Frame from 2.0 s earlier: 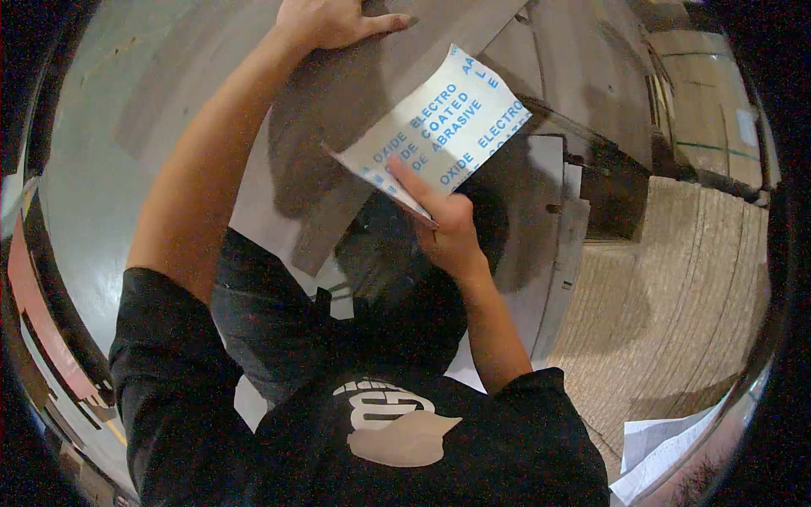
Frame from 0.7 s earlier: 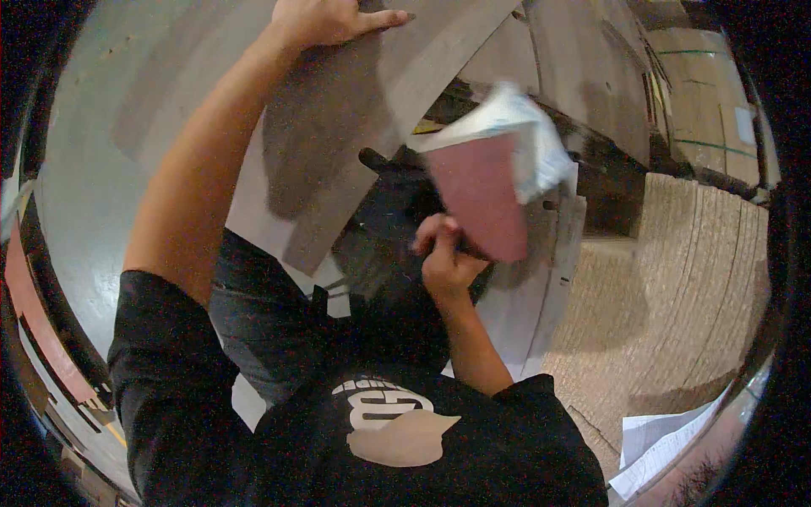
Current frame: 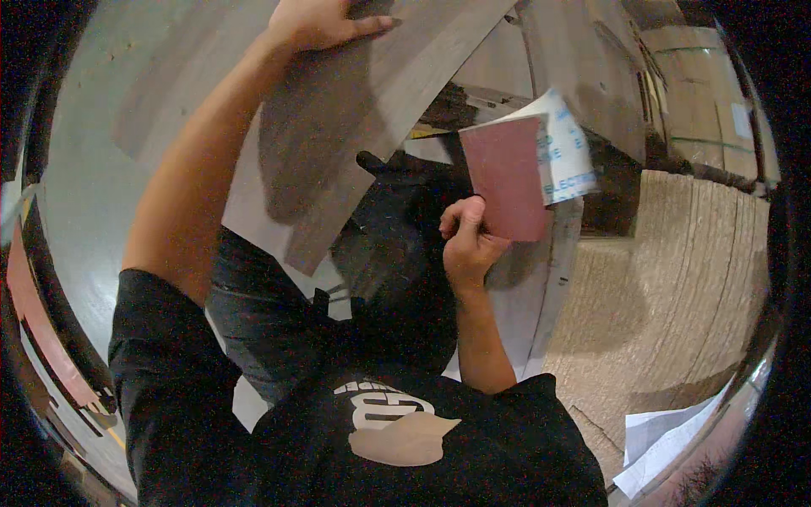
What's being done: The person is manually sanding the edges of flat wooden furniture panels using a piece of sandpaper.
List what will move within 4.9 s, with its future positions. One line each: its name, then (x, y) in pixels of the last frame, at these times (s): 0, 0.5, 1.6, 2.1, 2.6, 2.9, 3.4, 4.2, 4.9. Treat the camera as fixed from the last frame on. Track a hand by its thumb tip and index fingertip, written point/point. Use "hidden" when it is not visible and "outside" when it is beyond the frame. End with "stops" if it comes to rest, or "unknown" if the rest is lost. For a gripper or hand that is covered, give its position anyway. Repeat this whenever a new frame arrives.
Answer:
red sandpaper sheet with printed white back: (522, 167) (488, 213) (473, 205) (472, 205) (397, 154) (388, 177) (413, 220) (436, 213) (659, 98)
notched gray-brown wooden panel: (317, 89) (318, 68) (315, 63) (316, 60) (299, 91) (301, 91) (338, 47) outside (197, 36)
left hand: (395, 28)/outside (364, 194)/(375, 150) (363, 187)/(368, 150) (356, 184)/(359, 139) (305, 37)/(287, 1) (318, 33)/outside (271, 205)/(291, 174) unknown
right hand: (468, 199)/(449, 223) (465, 238)/(448, 260) (449, 234)/(437, 252) (445, 235)/(434, 252) (352, 196)/(343, 196) (366, 189)/(348, 209) (413, 253)/(391, 266) (434, 240)/(405, 256) (641, 101)/(601, 38)

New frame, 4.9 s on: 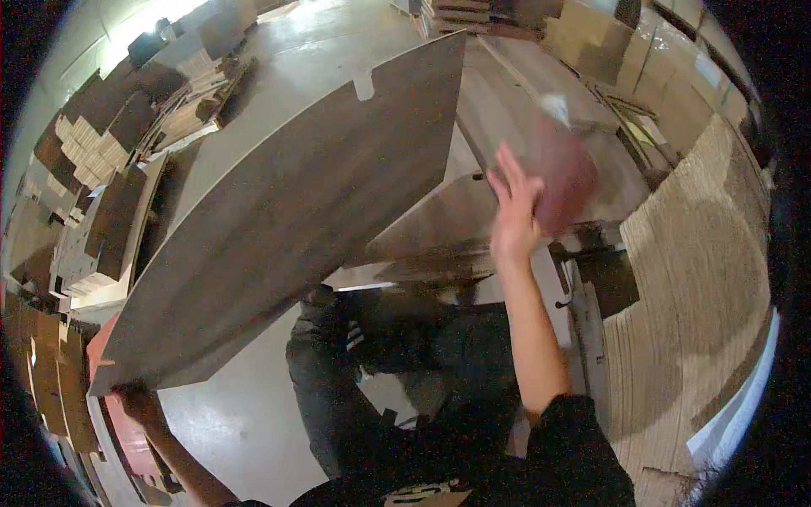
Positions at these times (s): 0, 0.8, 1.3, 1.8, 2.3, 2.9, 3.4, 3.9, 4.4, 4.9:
red sandpaper sheet with printed white back: (561, 167) (533, 160) (575, 191) (484, 268) (478, 260) (533, 299) (489, 277) (506, 259) (501, 267) (487, 279)
notched gray-brown wooden panel: (285, 222) (376, 255) (371, 253) (360, 258) (355, 259) hidden hidden hidden hidden hidden
left hand: (120, 387)/(117, 373) (135, 317)/(145, 298) (198, 365)/(213, 348) (216, 340)/(215, 348) (439, 225)/(416, 187) unknown
right hand: (543, 184)/(507, 160) (547, 177)/(513, 157) (572, 215)/(541, 220) (464, 311)/(464, 300) (465, 298)/(467, 289) (502, 327)/(495, 350) (484, 328)/(483, 314) (500, 301)/(498, 291) (487, 303)/(481, 304) (458, 304)/(457, 322)

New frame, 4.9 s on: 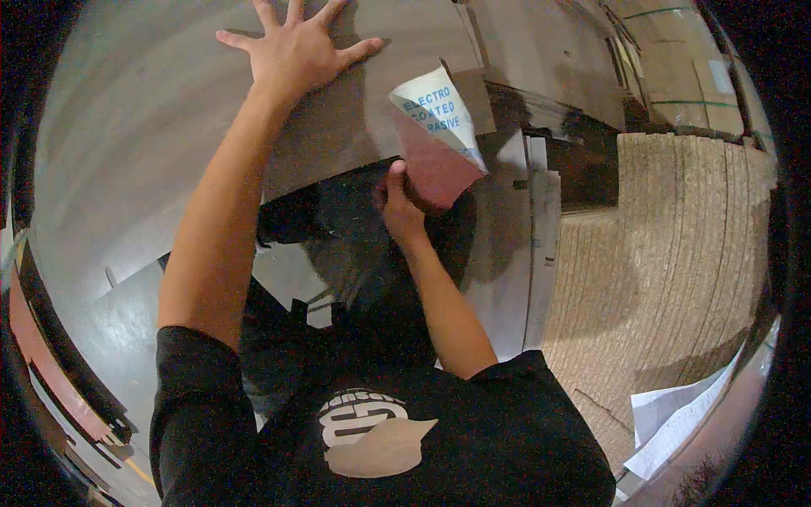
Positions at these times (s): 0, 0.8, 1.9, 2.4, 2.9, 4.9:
red sandpaper sheet with printed white back: (438, 137) (435, 101) (556, 49) stops
notched gray-brown wooden panel: hidden (243, 96) outside hidden (341, 216) (533, 276)
right hand: (389, 163)/(382, 186) (411, 178)/(414, 140) (442, 180)/(454, 155) unknown

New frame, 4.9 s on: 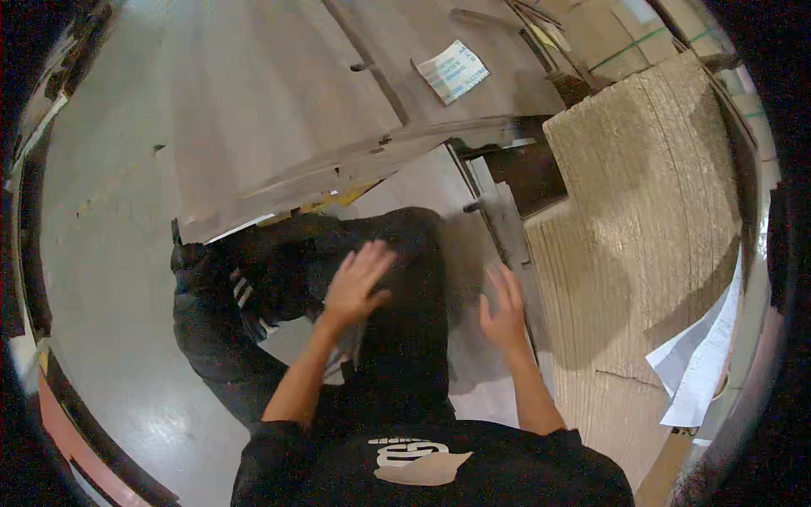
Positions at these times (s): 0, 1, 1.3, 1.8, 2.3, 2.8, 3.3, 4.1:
notched gray-brown wooden panel: (272, 108) (272, 108) (260, 78) (236, 75) (44, 160) (185, 275) (206, 301) (333, 266)
left hand: (383, 290)/(389, 258) (258, 209)/(254, 154) (245, 223)/(245, 182) (98, 225)/(101, 200) unknown
right hand: (491, 300)/(495, 273) (431, 111)/(426, 97) (430, 108)/(424, 97) (426, 109)/(423, 97) (399, 95)/(437, 45) (315, 147)/(336, 114) (434, 157)/(444, 136) (621, 208)/(651, 189)

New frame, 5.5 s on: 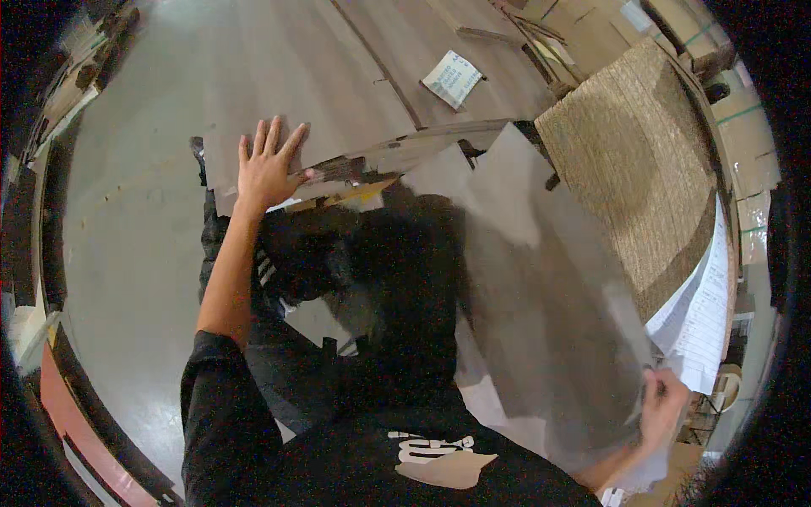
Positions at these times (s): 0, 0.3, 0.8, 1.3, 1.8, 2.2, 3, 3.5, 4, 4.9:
notched gray-brown wooden panel: (551, 311) (510, 295) (462, 333) (462, 333) (462, 333) (462, 333) (462, 333) (462, 333) (462, 333) hidden
notched gray-brown wooden panel: (304, 76) (303, 73) (195, 52) (160, 186) (240, 257) (255, 256) (292, 340) (363, 337) (369, 385) (504, 295)
left hand: (310, 174)/(304, 127) (284, 178)/(293, 142) (81, 247)/(81, 233) (108, 440)/(105, 425) (152, 439)/(158, 437) (150, 387)/(159, 387) (149, 294)/(148, 281) (362, 167)/(371, 162) (325, 110)/(332, 108) (436, 192)/(416, 182)
right hand: (652, 378)/(657, 382) (576, 339)/(582, 348) (517, 286)/(522, 286) (384, 75)/(410, 49) (413, 159)/(430, 138) (513, 166)/(526, 156) (580, 235)/(565, 252) (549, 211)/(508, 216) (590, 366)/(562, 359) (555, 427)/(549, 418)

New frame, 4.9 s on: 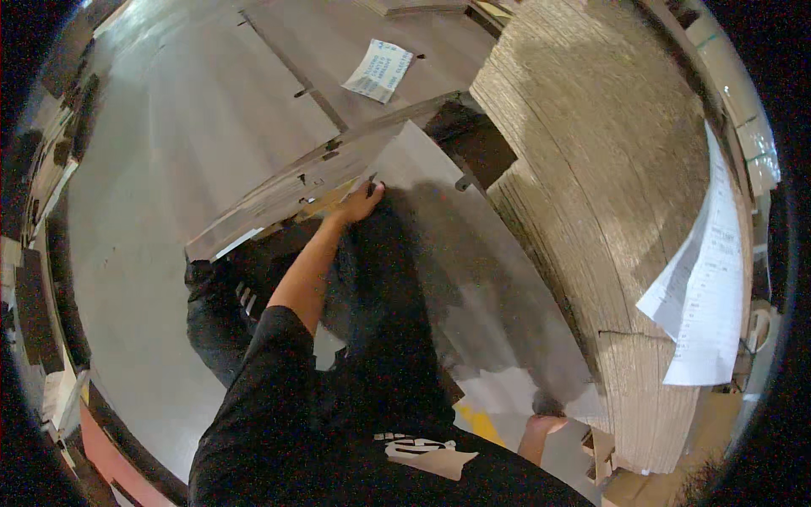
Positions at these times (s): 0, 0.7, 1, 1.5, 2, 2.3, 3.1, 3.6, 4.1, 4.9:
notched gray-brown wooden panel: (488, 279) (455, 262) (455, 262) (455, 262) (455, 262) (455, 262) (455, 262) (455, 262) (455, 262) hidden
notched gray-brown wooden panel: (234, 120) (227, 115) (200, 160) (109, 252) (213, 308) (222, 300) (297, 343) (336, 353) (341, 226) (486, 269)
left hand: (390, 187)/(374, 180) (270, 205)/(266, 158) (160, 302)/(163, 265) (114, 487)/(107, 478) (147, 463)/(153, 460) (138, 418)/(143, 414) (206, 251)/(207, 232) (349, 216)/(352, 211) (129, 181)/(153, 180) (396, 139)/(387, 146)
right hand: (573, 405)/(567, 396) (512, 345)/(518, 337) (423, 271)/(420, 255) (254, 115)/(281, 80) (338, 210)/(349, 213) (419, 192)/(420, 191) (516, 310)/(512, 298) (482, 212)/(485, 214) (584, 350)/(571, 339) (533, 362)/(516, 355)

